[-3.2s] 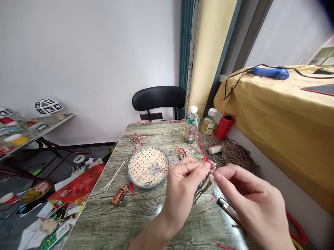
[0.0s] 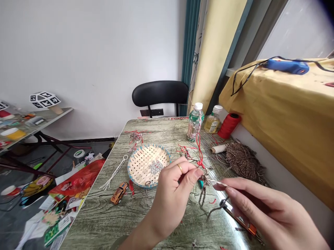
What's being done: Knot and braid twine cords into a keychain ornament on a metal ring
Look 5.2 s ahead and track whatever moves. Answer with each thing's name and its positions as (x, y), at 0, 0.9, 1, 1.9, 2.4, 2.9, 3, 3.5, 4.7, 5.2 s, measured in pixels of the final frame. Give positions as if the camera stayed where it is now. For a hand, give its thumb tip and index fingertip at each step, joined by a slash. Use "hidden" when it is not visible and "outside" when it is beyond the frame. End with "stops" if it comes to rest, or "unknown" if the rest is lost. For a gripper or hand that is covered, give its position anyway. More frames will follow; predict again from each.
twine cords on a metal ring: (206, 183) (203, 180) (204, 184) (203, 197) (212, 224) (222, 249) (222, 249) (203, 233) outside outside
thin bright red cord: (200, 156) (198, 150) (198, 155) (202, 166) (207, 173) (212, 180) stops
left hand: (199, 168)/(198, 184) (196, 170)/(195, 186) (198, 179)/(198, 187) (196, 193)/(203, 193) (207, 218)/(209, 219) (212, 231)/outside (224, 249)/outside (206, 231)/(205, 238) outside outside
right hand: (223, 195)/(216, 191) (203, 185)/(192, 179) (204, 188)/(195, 188) (197, 211)/(208, 216) outside outside outside (218, 249)/outside outside outside

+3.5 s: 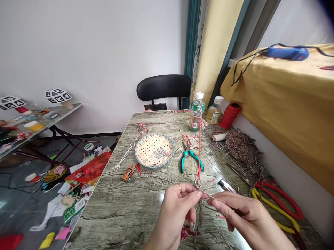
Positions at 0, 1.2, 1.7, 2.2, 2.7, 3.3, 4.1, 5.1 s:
twine cords on a metal ring: (200, 194) (228, 227) (231, 232) (221, 230) (216, 198) (198, 157) (198, 151) (193, 161)
thin bright red cord: (200, 149) (200, 149) (200, 149) (200, 149) (211, 150) (205, 133) (209, 134) (225, 132)
left hand: (202, 190)/(201, 197) outside outside/(216, 246) (217, 191)/(214, 185) (229, 182)/(227, 169) (212, 138)/(209, 128) (215, 132)/(218, 132) (209, 135)/(208, 136)
right hand: (211, 203)/(208, 217) (226, 215)/(216, 208) (244, 242)/(236, 234) outside/(227, 245) (243, 179)/(231, 169) (214, 135)/(211, 136) (212, 121)/(212, 124) (252, 108)/(251, 107)

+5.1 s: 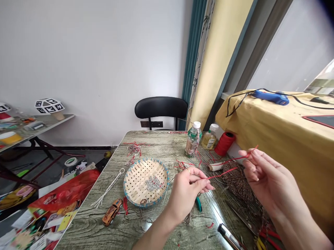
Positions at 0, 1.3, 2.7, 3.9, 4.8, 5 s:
twine cords on a metal ring: (192, 212) (191, 204) (195, 192) (192, 198) (192, 194) (192, 195)
thin bright red cord: (224, 172) (223, 166) (214, 172) (207, 165) (206, 158) (206, 157)
left hand: (209, 178)/(208, 178) (209, 177)/(205, 171) (218, 167)/(215, 167) (206, 159)/(206, 158) stops
right hand: (251, 155)/(250, 154) (230, 165)/(226, 164) (213, 166)/(206, 166) (212, 167)/(209, 167) (208, 162)/(209, 164) (208, 161)/(207, 163)

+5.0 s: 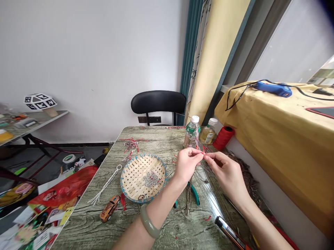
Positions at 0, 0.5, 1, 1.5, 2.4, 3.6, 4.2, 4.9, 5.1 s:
twine cords on a metal ring: (189, 191) (191, 178) (189, 194) (189, 195) (189, 196) (201, 207) (205, 220) (194, 230) (192, 229)
thin bright red cord: (204, 153) (204, 152) (205, 153) (211, 154) (212, 159) (202, 172) stops
left hand: (203, 154)/(204, 154) (206, 155)/(206, 155) (206, 155)/(208, 156) (208, 155)/(209, 158) (211, 161)/(214, 163) (206, 190)/(209, 196) (204, 218)/(210, 223) outside/(188, 249) outside
right hand: (206, 156)/(204, 159) (206, 155)/(203, 156) (208, 156)/(204, 157) (219, 149)/(216, 155) (215, 152)/(217, 158) (200, 207)/(201, 217) (204, 197)/(200, 201) (204, 214)/(198, 216) (205, 209)/(195, 209)

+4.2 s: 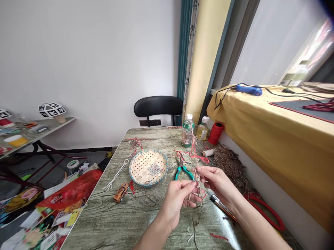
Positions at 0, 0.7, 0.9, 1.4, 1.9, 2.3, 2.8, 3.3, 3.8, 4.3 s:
twine cords on a metal ring: (198, 183) (191, 193) (189, 193) (192, 197) (194, 198) (201, 191) (201, 191) (202, 186) (205, 188) (216, 202)
left hand: (197, 181)/(201, 187) (185, 204)/(187, 207) (187, 207)/(189, 211) (202, 228)/(197, 226) (198, 234)/(189, 217) (201, 178)/(200, 177) (200, 173)/(201, 170) (198, 172)/(197, 170) (207, 186)/(210, 186) (218, 194)/(220, 195)
right hand: (196, 168)/(194, 172) (198, 182)/(193, 185) (198, 179)/(191, 181) (197, 180)/(192, 181) (193, 191)/(190, 195) (197, 197)/(196, 203) (208, 186)/(202, 189) (225, 185)/(220, 191) (242, 182)/(236, 177) (225, 227)/(215, 232)

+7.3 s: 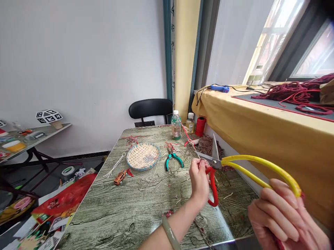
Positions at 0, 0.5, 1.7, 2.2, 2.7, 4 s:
twine cords on a metal ring: (198, 157) (190, 149) (192, 155) (190, 155) (196, 161) (195, 165)
scissors with red and yellow handles: (224, 167) (209, 171) (210, 178) (229, 181) (221, 187) (211, 192)
thick dark red cord: (284, 240) (231, 220) (243, 221) (266, 219) (246, 216) (224, 216)
left hand: (201, 161)/(204, 165) (191, 151)/(193, 154) (197, 160)/(199, 161) (198, 164)/(200, 163) (205, 175)/(209, 173) (201, 174)/(201, 171)
right hand: (286, 189)/(280, 208) (227, 183)/(222, 188) (217, 178)/(211, 178) (229, 175)/(226, 177) (220, 179)/(221, 183) (206, 185)/(213, 187)

